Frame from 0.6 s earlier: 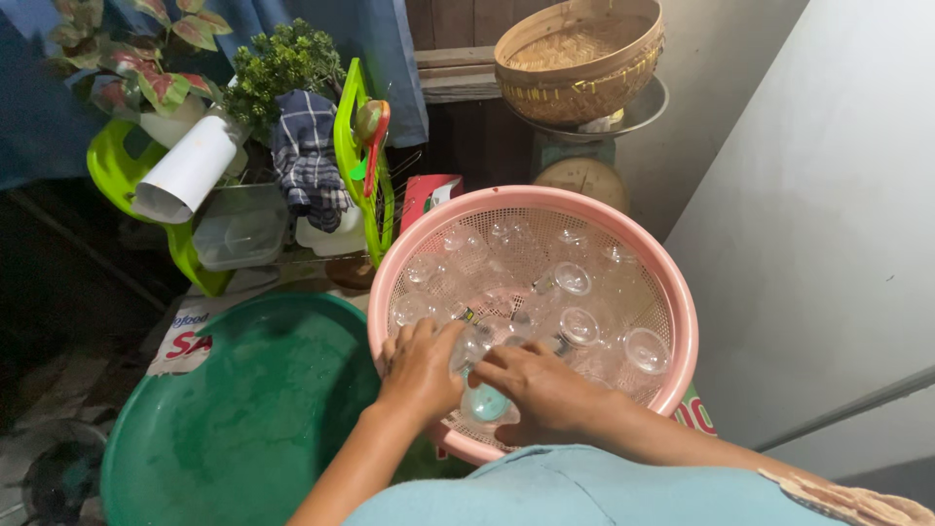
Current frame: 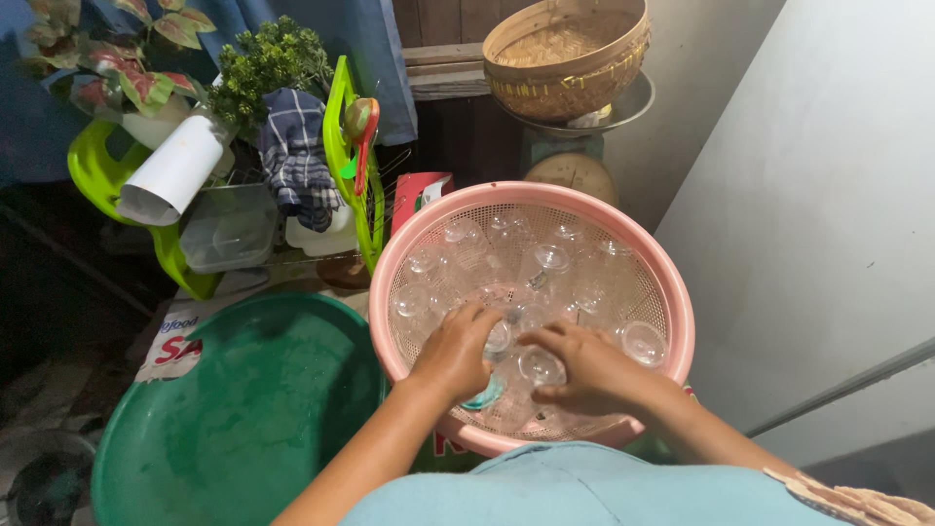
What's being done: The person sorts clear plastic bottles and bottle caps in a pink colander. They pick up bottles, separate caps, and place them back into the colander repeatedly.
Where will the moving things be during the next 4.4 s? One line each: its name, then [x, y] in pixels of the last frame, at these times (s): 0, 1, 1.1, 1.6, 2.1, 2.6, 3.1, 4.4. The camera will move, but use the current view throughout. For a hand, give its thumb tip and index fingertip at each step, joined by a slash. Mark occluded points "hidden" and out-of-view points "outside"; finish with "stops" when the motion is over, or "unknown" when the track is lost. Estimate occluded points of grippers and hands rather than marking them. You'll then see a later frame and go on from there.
clear plastic bottle: [539, 370] [523, 395] [523, 395] [533, 387] [551, 373] [556, 357] [553, 395] [553, 395]
clear plastic bottle: [494, 336] [487, 322] [493, 318] [526, 307] [526, 307] [526, 307] [526, 307] hidden
clear plastic bottle: hidden hidden hidden [481, 352] [457, 345] [445, 326] [435, 329] [453, 294]
left hand: [482, 359]/[500, 311] [489, 352]/[470, 295] [492, 348]/[471, 294] [501, 378]/[462, 312] [514, 376]/[461, 335] [477, 363]/[465, 345] [408, 341]/[402, 300] [456, 310]/[454, 257]
right hand: [540, 400]/[519, 341] [511, 303]/[511, 275] [515, 325]/[514, 305] [540, 424]/[519, 362] [578, 392]/[541, 345] [550, 371]/[532, 326] [458, 395]/[449, 336] [458, 313]/[469, 284]

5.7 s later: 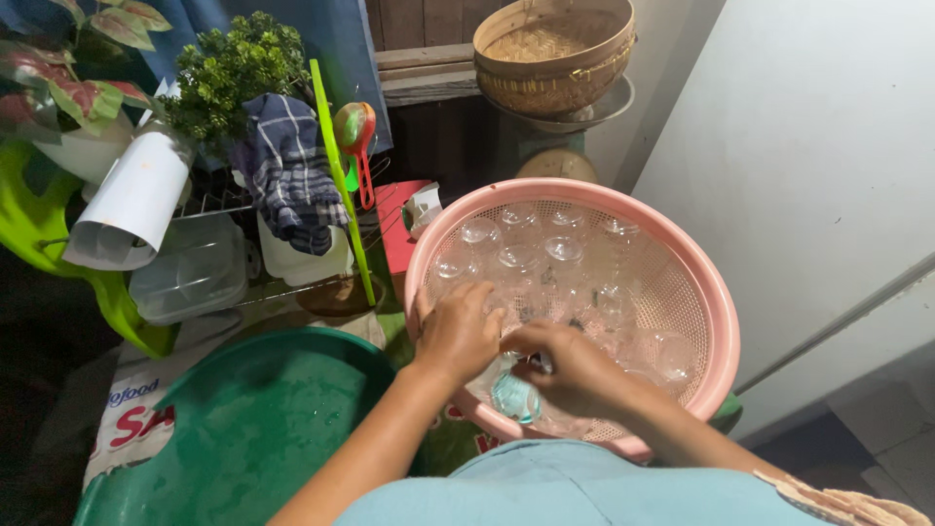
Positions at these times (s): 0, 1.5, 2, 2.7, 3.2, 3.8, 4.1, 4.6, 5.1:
clear plastic bottle: [618, 231] [613, 232] [610, 286] [653, 272] stops
clear plastic bottle: [507, 339] [529, 339] [534, 340] [538, 333] [538, 335] [544, 335] hidden hidden hidden
left hand: [501, 313]/[490, 287] [528, 369]/[513, 319] [530, 373]/[516, 323] [575, 416]/[569, 357] [567, 415]/[564, 362] [573, 407]/[571, 355] [583, 410]/[581, 361] [607, 401]/[586, 351] [568, 372]/[534, 324]
right hand: [508, 376]/[498, 356] [607, 257]/[620, 217] [602, 315]/[615, 294] [637, 372]/[634, 305] [614, 362]/[636, 299] [625, 404]/[628, 376] [647, 346]/[657, 312] [628, 323]/[630, 270] [575, 344]/[554, 283]

